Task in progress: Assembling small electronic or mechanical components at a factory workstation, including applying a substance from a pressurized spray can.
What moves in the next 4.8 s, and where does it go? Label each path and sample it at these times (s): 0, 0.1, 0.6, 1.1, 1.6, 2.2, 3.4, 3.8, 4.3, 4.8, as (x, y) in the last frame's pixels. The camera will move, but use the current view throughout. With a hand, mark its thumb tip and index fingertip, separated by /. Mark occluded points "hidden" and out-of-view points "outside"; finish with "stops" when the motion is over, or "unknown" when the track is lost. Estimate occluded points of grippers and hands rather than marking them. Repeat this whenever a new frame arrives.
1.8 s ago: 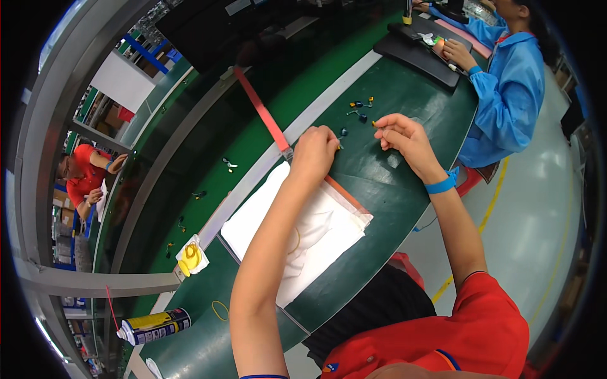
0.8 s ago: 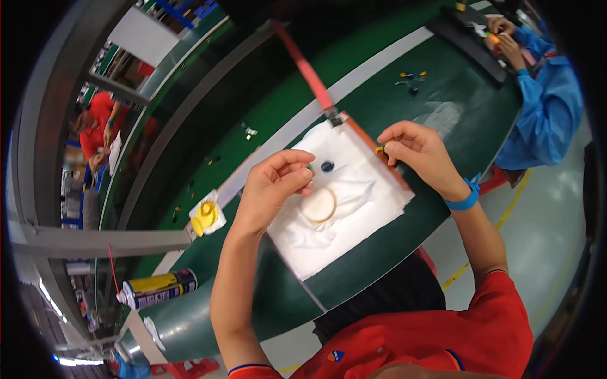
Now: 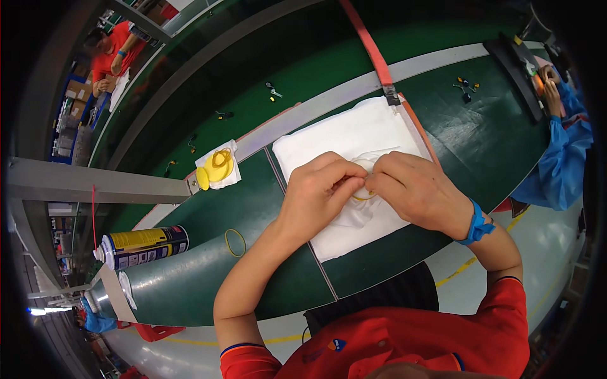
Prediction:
small wired earbud component: (363, 161) (366, 163) (361, 167) (317, 149) (284, 124) (247, 97) stops
small wired earbud component: (370, 190) (371, 180) (380, 184) (337, 128) (297, 83) stops
small wired earbud component: (463, 93) (463, 93) (463, 93) (463, 93) hidden hidden (355, 155) (360, 161) (369, 163) (368, 158)
small wired earbud component: (463, 81) (463, 81) (463, 81) (463, 81) (459, 86) (456, 92) (383, 153) (367, 151) (380, 159) (373, 166)
left hand: (357, 186)/(359, 175) (356, 180)/(357, 172) (347, 172)/(353, 166) (307, 145)/(310, 139) (315, 62)/(313, 57) (432, 106)/(428, 97) (346, 163)/(358, 153) (352, 166)/(356, 157) stops
right hand: (381, 189)/(376, 181) (384, 182)/(379, 176) (389, 181)/(387, 177) (392, 129)/(391, 126) (434, 66)/(429, 48) (463, 89)/(464, 92) (390, 159)/(393, 146) (372, 162)/(377, 154) (371, 169)/(380, 161) (370, 174)/(381, 166)

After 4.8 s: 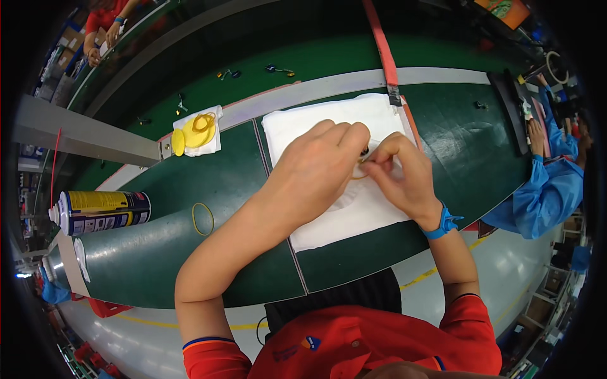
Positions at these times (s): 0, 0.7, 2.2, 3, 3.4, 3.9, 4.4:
small wired earbud component: (364, 152) (305, 116) (252, 71) stops
small wired earbud component: (363, 162) (380, 114) (300, 60) stops
small wired earbud component: (481, 105) (481, 105) (451, 96) (341, 144) (342, 151) (347, 163) (342, 157)
small wired earbud component: hidden (475, 91) (481, 106) (378, 155) (367, 140) (366, 161) (364, 144)
left hand: (346, 157)/(356, 147) (295, 118)/(304, 107) (452, 92)/(445, 91) (342, 150)/(346, 138) (345, 157)/(347, 148) (347, 162)/(345, 156) (348, 155)/(346, 153)
right hand: (364, 168)/(378, 161) (389, 118)/(396, 107) (473, 106)/(470, 103) (377, 157)/(376, 146) (377, 150)/(383, 140) (365, 164)/(372, 159) (373, 154)/(381, 154)

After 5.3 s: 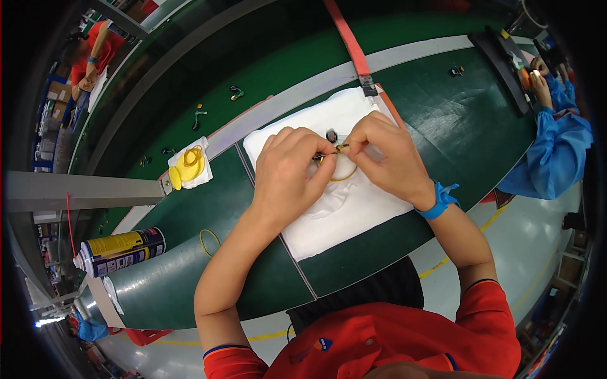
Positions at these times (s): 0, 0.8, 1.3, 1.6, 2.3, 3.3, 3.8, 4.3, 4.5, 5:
small wired earbud component: (321, 156) (341, 186) (343, 194) (349, 195) (348, 197) (301, 129) (260, 105) (222, 85) stops
small wired earbud component: (336, 142) (363, 172) (365, 179) (366, 176) (366, 178) (348, 107) (301, 60) (279, 68) stops
small wired earbud component: (456, 71) (456, 71) (456, 71) (456, 71) (456, 71) (456, 71) (456, 71) (456, 71) (451, 59) (472, 102)
small wired earbud component: hidden hidden hidden (467, 87) (467, 87) (467, 87) (467, 87) (453, 82) (451, 89) (455, 87)
left hand: (329, 161)/(325, 155) (330, 170)/(344, 180) (326, 180)/(344, 185) (332, 184)/(347, 181) (335, 184)/(347, 177) (293, 134)/(295, 126) (239, 78)/(241, 69) (409, 53)/(408, 35) (429, 64)/(427, 51) (407, 102)/(414, 87)
right hand: (354, 148)/(362, 147) (388, 170)/(389, 162) (385, 173)/(391, 173) (387, 168)/(387, 169) (388, 171)/(389, 169) (360, 114)/(362, 110) (299, 51)/(301, 44) (455, 87)/(458, 85) (457, 88)/(458, 89) (462, 87)/(460, 83)

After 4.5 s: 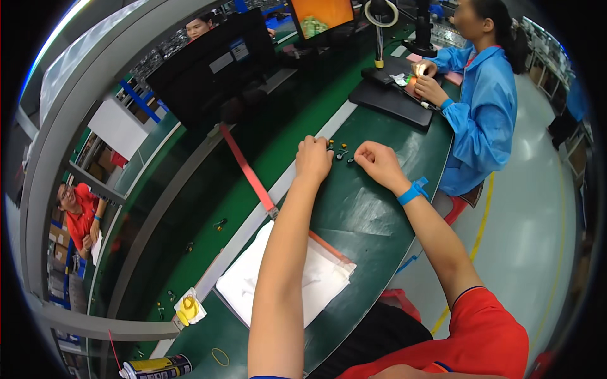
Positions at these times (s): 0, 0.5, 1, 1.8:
small wired earbud component: (330, 145) (324, 197) (255, 280) (252, 279)
small wired earbud component: (352, 161) (345, 165) (278, 260) (270, 266)
left hand: (329, 151)/(323, 141) (304, 212)/(307, 194) (261, 282)/(261, 275) (265, 277)/(262, 274)
right hand: (357, 156)/(359, 156) (351, 160)/(349, 156) (284, 255)/(278, 250) (286, 262)/(277, 261)

